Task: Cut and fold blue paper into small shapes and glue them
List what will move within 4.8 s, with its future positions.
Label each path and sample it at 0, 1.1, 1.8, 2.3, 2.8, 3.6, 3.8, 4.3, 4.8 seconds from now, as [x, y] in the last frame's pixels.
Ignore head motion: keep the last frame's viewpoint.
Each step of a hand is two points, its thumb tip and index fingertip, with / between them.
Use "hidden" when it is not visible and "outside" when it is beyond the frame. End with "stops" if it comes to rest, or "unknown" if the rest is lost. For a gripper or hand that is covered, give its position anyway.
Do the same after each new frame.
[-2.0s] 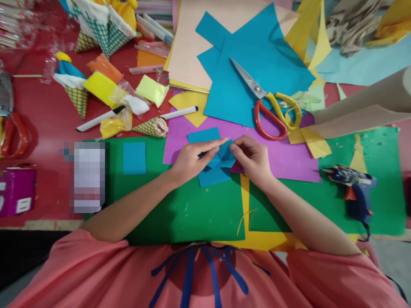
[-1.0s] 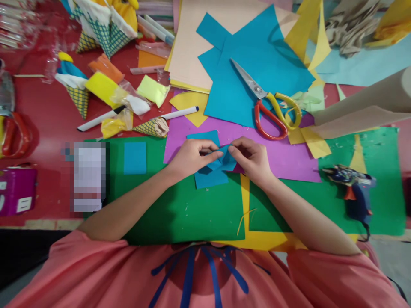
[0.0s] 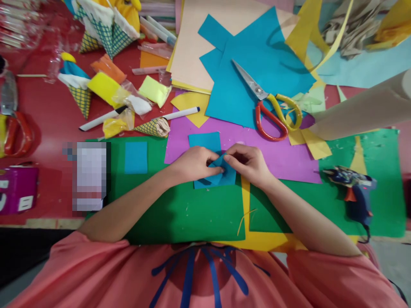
small folded blue paper: [222, 167] [222, 160] [215, 156] [216, 160] [221, 153] [227, 161] [226, 154] [223, 158] [228, 159]
left hand: [223, 169]/[210, 171] [226, 160]/[209, 166] [226, 150]/[216, 159] [222, 148]/[216, 150] [224, 154]/[218, 149] [225, 153]/[219, 157] [222, 147]/[219, 152] [223, 153]/[219, 157] [222, 148]/[218, 152]
right hand: [224, 156]/[225, 161] [230, 146]/[226, 151] [221, 156]/[225, 165] [222, 159]/[229, 167] [226, 152]/[226, 153] [227, 151]/[228, 157] [230, 147]/[230, 149] [225, 151]/[225, 155] [235, 145]/[228, 150]

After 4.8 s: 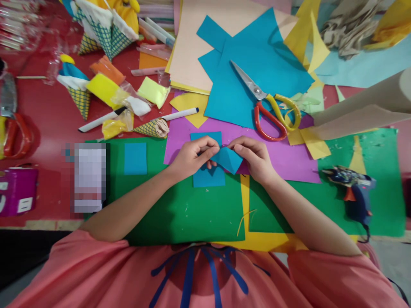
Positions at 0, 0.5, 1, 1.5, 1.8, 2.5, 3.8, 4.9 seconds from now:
small folded blue paper: [227, 159] [224, 166] [213, 158] [217, 153] [218, 152] [219, 159] [221, 158] [222, 162]
left hand: [221, 148]/[217, 152] [222, 152]/[219, 156] [222, 153]/[220, 150] [223, 158]/[228, 145] [221, 154]/[226, 148] [219, 152]/[217, 155] [220, 158]/[215, 164] [218, 153]/[213, 161]
right hand: [233, 145]/[227, 150] [228, 157]/[226, 156] [222, 159]/[224, 160] [227, 151]/[229, 151] [226, 152]/[226, 150] [222, 159]/[222, 155] [222, 160]/[226, 167] [218, 164]/[228, 168]

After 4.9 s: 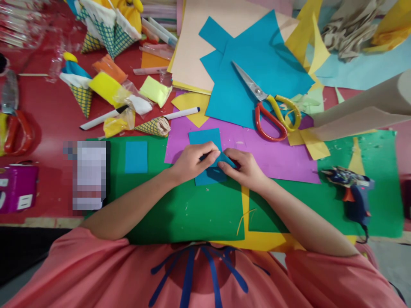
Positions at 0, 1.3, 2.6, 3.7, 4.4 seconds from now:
small folded blue paper: [223, 161] [220, 161] [220, 157] [221, 163] [217, 170]
left hand: [219, 153]/[214, 160] [220, 155]/[212, 164] [221, 155]/[213, 161] [221, 161]/[217, 162] [218, 161]/[217, 166]
right hand: [219, 163]/[228, 168] [223, 161]/[226, 168] [221, 158]/[223, 157] [223, 157]/[225, 158] [220, 167]/[223, 169]

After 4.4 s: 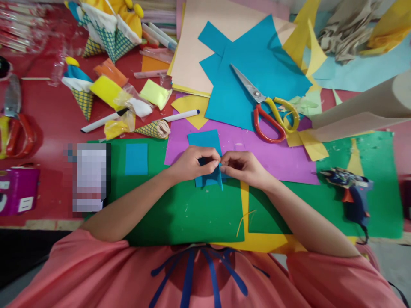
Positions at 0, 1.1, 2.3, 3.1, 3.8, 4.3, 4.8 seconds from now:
small folded blue paper: [216, 172] [222, 160] [221, 160] [216, 156] [223, 156] [224, 161] [216, 157]
left hand: [217, 162]/[216, 167] [220, 157]/[222, 153] [218, 152]/[223, 150] [216, 148]/[212, 128] [221, 158]/[216, 162] [223, 163]/[215, 168] [215, 145]/[210, 147]
right hand: [219, 169]/[222, 171] [223, 154]/[226, 158] [220, 159]/[222, 159] [223, 157]/[225, 162] [226, 154]/[230, 158] [228, 152]/[229, 157] [228, 155]/[230, 161]

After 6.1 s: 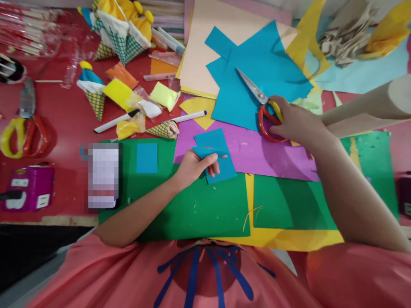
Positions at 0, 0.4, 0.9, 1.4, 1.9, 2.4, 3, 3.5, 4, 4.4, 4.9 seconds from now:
scissors with red and yellow handles: [265, 101] [279, 101] [260, 185] [258, 186] [258, 187] [256, 185] [257, 188] [260, 187] [261, 187] [256, 188] [254, 188]
left hand: [219, 153]/[217, 164] [219, 157]/[212, 166] [218, 160]/[213, 169] [221, 158]/[213, 171] [222, 158]/[213, 172] [222, 160]/[219, 167] [224, 163]/[214, 172] [219, 153]/[217, 170] [222, 157]/[219, 175] [226, 159]/[218, 177] [224, 159]/[222, 176]
right hand: [270, 128]/[271, 100] [277, 115]/[280, 101] [261, 200]/[255, 196] [260, 200]/[250, 191] [256, 201]/[249, 189] [256, 201]/[254, 195] [255, 206]/[255, 196] [265, 208]/[254, 194] [271, 207]/[252, 194] [262, 204]/[248, 192] [259, 202]/[246, 194]

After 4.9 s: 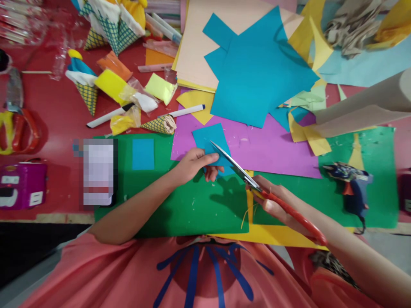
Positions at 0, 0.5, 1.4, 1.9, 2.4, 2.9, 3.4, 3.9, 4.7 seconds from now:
small folded blue paper: [213, 152] [213, 153] [216, 155] [217, 156] [217, 157] [217, 157] [221, 155] [218, 145] [219, 153]
scissors with red and yellow handles: [254, 186] [253, 186] hidden hidden [251, 183] [250, 186] [280, 138] [261, 88] [263, 89]
left hand: [223, 155]/[221, 173] [223, 156]/[221, 173] [219, 151]/[211, 166] [222, 154]/[212, 169] [218, 153]/[213, 167] [218, 155]/[214, 167] [218, 148]/[212, 163] [214, 141]/[208, 153] [221, 153]/[212, 158]

